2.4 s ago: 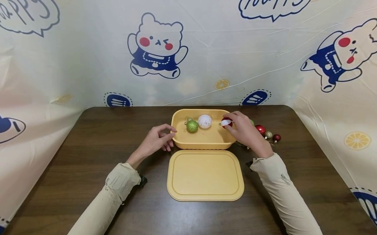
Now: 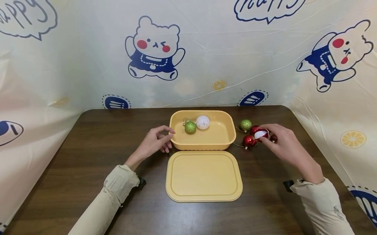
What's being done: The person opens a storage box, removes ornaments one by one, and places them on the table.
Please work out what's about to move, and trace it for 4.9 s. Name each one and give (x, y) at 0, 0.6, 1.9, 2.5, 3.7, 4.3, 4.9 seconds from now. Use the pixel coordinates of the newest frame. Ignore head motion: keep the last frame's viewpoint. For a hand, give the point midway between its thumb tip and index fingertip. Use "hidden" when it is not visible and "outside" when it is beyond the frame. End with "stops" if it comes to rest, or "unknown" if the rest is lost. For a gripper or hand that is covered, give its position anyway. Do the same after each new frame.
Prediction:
red and white striped ball ornament: (262, 135) (266, 141) (262, 148) stops
right hand: (254, 135) (259, 138) (257, 137) (256, 137) (245, 132) (220, 124) (199, 122)

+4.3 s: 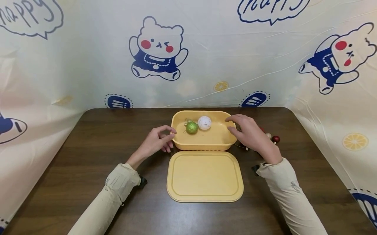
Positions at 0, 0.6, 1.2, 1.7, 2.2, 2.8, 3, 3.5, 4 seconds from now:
right hand: (222, 124) (201, 122) (197, 123) (198, 125) (197, 125) (199, 124) (200, 123) (203, 121) (204, 123)

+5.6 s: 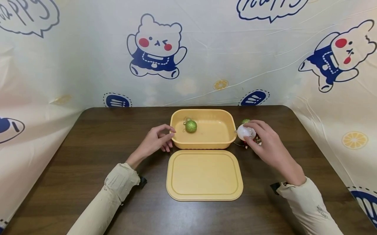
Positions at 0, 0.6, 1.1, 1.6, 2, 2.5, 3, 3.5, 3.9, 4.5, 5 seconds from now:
white speckled ball ornament: (246, 133) (273, 132) (283, 141) (278, 147) stops
right hand: (240, 133) (266, 133) (276, 140) (270, 143) (269, 143) (272, 139) (264, 136) (251, 132) (231, 124) (213, 120) (196, 119)

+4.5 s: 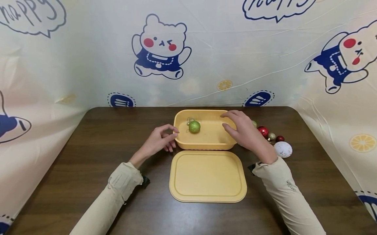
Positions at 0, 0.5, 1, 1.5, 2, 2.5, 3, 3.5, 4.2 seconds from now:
green glitter ball ornament: (194, 127) (194, 127) (194, 127) (194, 128) (194, 130) (196, 131) (199, 130) (209, 128) (223, 126)
right hand: (217, 121) (200, 120) (192, 125) (187, 127) (188, 129) (189, 130) (192, 128) (202, 127) (217, 125)

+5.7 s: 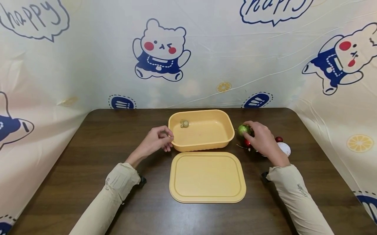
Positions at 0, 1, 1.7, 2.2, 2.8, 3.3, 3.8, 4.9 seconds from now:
small gold ball ornament: (185, 124) (185, 124) (185, 124) (185, 124) (185, 124) (186, 125) (187, 131) (197, 129)
right hand: (238, 129) (239, 132) (238, 129) (225, 124) (197, 121) (180, 125) (183, 134) (191, 131)

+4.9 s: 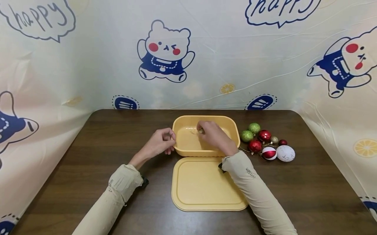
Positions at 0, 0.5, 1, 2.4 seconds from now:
small gold ball ornament: (201, 131) (201, 130) (207, 129) (261, 133)
right hand: (194, 132) (193, 131) (199, 130) (254, 133)

